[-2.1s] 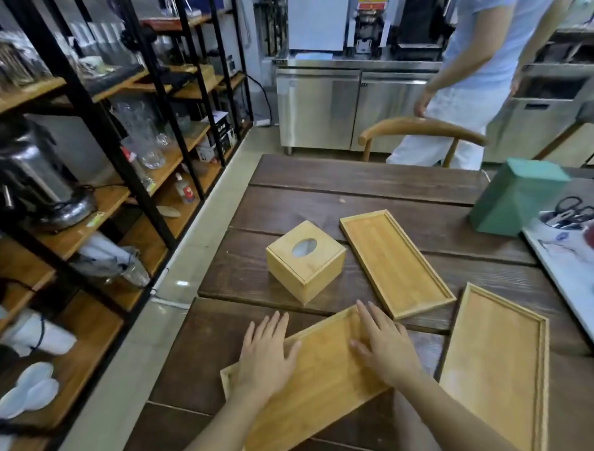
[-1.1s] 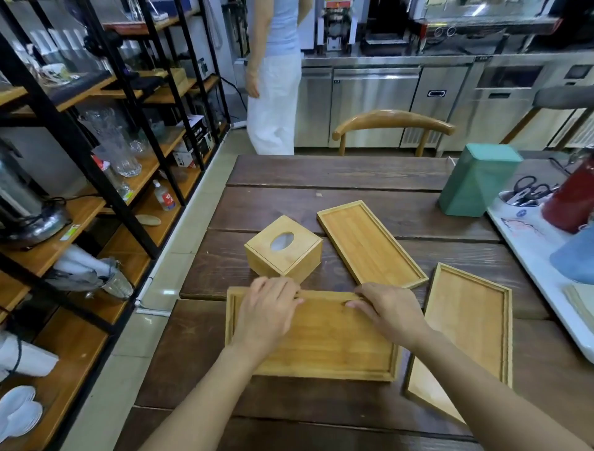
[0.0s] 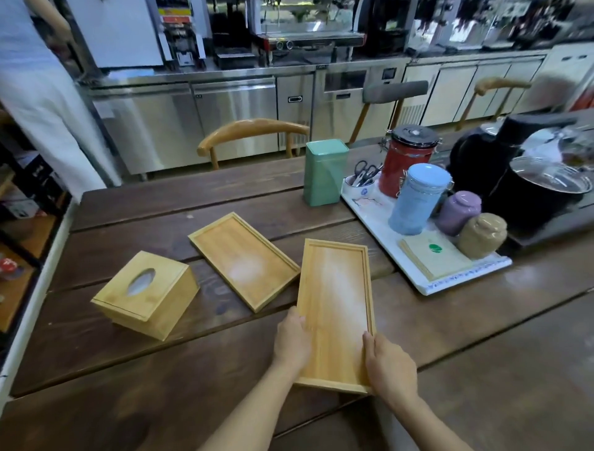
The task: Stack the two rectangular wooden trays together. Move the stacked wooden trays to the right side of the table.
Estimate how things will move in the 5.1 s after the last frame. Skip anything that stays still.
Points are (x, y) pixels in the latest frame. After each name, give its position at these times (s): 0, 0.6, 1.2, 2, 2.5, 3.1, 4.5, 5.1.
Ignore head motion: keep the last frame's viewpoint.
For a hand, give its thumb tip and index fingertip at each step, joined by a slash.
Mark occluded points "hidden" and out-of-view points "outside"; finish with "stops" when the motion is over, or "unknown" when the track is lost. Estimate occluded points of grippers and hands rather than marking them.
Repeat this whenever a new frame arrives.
rectangular wooden tray: (244, 259) (244, 259) (246, 258) (259, 239) (349, 292) (342, 315) stops
left hand: (299, 315)/(304, 314) (306, 315)/(311, 311) (252, 275)/(234, 276) (235, 260)/(234, 261) (308, 302)/(315, 310) (305, 323)/(300, 316) (321, 281)/(309, 265) (315, 246)/(318, 243)
right hand: (368, 329)/(370, 347) (369, 329)/(379, 343) (283, 273)/(289, 251) (294, 246)/(293, 254) (379, 306)/(384, 330) (369, 331)/(377, 344) (358, 276)/(358, 265) (358, 254)/(355, 251)

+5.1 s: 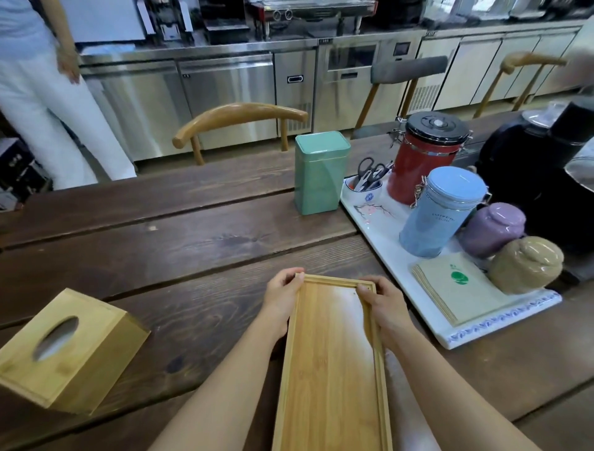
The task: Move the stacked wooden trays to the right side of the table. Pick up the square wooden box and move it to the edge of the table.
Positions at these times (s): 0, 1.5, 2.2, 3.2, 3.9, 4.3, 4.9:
rectangular wooden tray: (332, 374) (334, 375) (330, 371) (349, 277) (354, 273) (350, 267) (350, 267)
square wooden tissue box: (69, 351) (69, 351) (69, 351) (69, 351) (69, 351) (69, 351) (82, 349)
left hand: (302, 276)/(307, 272) (296, 393)/(290, 359) (292, 404)/(285, 372) (332, 301)/(314, 283) (335, 297)/(314, 278) (314, 281)/(294, 266) (31, 366)/outside
right hand: (358, 287)/(355, 283) (363, 393)/(375, 356) (365, 405)/(371, 369) (379, 284)/(371, 267) (382, 284)/(372, 265) (384, 259)/(385, 246) (145, 305)/(158, 290)

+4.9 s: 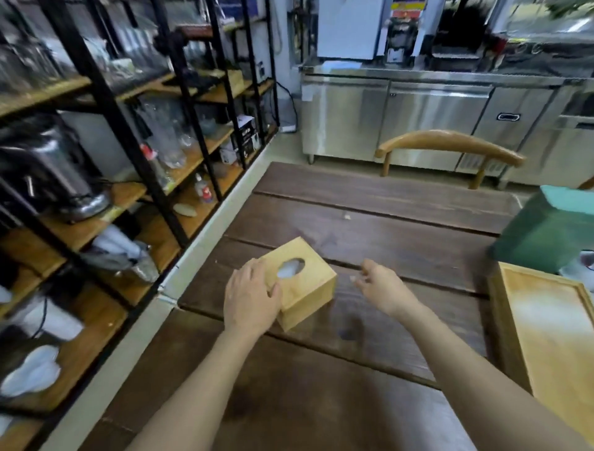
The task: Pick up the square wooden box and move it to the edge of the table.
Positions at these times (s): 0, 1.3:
square wooden tissue box: (294, 283) (160, 388)
left hand: (278, 278)/(264, 258) (116, 373)/(128, 353)
right hand: (352, 276)/(358, 269) (161, 377)/(188, 342)

